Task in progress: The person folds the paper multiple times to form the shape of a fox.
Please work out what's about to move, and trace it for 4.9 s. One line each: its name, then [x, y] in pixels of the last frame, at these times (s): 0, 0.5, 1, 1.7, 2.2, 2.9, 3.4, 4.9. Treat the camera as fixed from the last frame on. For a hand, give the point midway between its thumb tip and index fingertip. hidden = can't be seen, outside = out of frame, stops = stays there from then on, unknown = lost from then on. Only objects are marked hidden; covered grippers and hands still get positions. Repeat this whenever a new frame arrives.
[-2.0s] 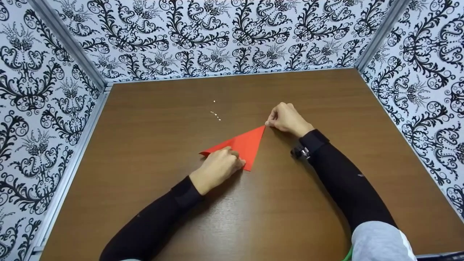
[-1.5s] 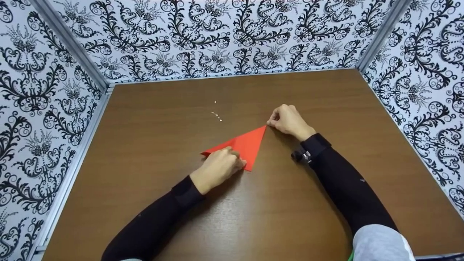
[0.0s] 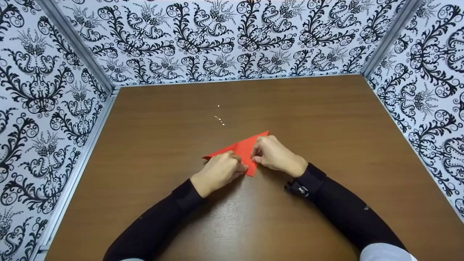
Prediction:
left hand: [244, 174] [243, 175] [242, 165] [238, 152] [235, 152] [231, 154] [224, 156] [203, 166]

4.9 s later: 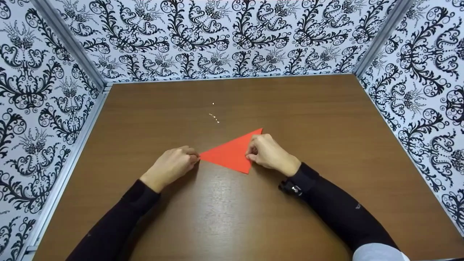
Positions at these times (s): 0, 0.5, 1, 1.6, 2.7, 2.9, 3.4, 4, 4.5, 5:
left hand: [198, 163] [191, 166] [191, 166] [209, 158] [231, 162] [231, 163] [233, 162] [233, 162] [234, 162] [231, 154]
right hand: [248, 159] [248, 159] [248, 159] [248, 159] [249, 159] [248, 159] [257, 141] [262, 131] [263, 127] [263, 121]

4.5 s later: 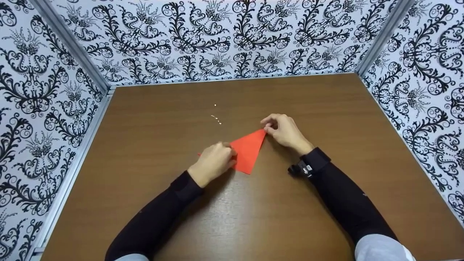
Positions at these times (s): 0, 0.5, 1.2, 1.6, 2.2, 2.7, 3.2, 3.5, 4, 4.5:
red origami paper: [243, 150] [242, 146] [246, 125] [251, 122] [242, 117] [247, 126] [249, 132] [250, 135] [248, 131] [241, 122]
left hand: [236, 163] [233, 155] [240, 120] [249, 114] [238, 113] [245, 121] [250, 126] [251, 127] [248, 125] [239, 118]
right hand: [265, 128] [265, 122] [271, 111] [273, 110] [277, 105] [258, 117] [255, 125] [255, 126] [259, 124] [269, 116]

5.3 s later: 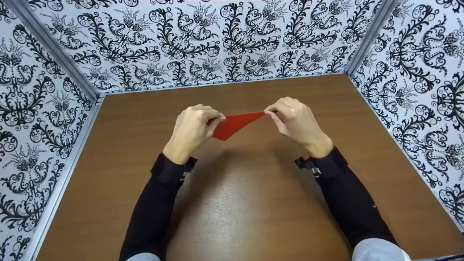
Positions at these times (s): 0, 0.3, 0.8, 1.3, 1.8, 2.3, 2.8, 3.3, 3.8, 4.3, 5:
red origami paper: [230, 125] [224, 121] [232, 125] [239, 133] [243, 136] [246, 138] [246, 140] [247, 131] [250, 128] [253, 124] [254, 124]
left hand: [225, 120] [219, 117] [228, 123] [237, 129] [241, 131] [245, 131] [243, 132] [231, 127] [222, 123] [212, 119] [211, 114]
right hand: [268, 114] [276, 108] [266, 110] [251, 124] [248, 131] [249, 131] [250, 133] [260, 127] [264, 123] [269, 119] [270, 119]

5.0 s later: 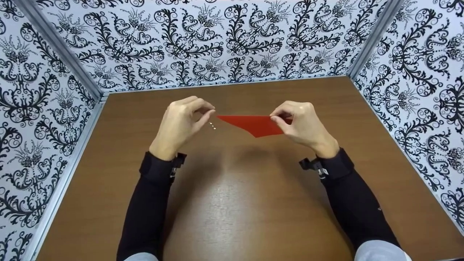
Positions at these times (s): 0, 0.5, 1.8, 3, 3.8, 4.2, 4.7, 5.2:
red origami paper: [257, 125] [249, 136] [242, 147] [239, 150] stops
left hand: [214, 113] [237, 126] [233, 137] [228, 141] [228, 143] [230, 154] stops
right hand: [273, 119] [263, 129] [257, 133] [251, 155] [252, 156] [252, 156] [249, 158] [245, 174]

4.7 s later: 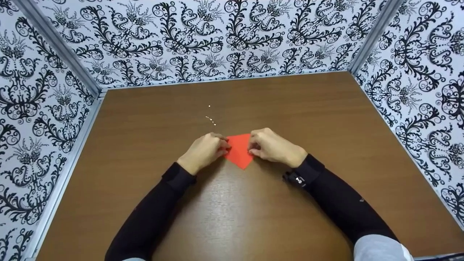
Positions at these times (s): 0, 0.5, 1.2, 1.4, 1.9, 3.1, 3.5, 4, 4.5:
right hand: [249, 154] [246, 170] [247, 169] [247, 168] [244, 165] [242, 155] [242, 151] [240, 144] [240, 139]

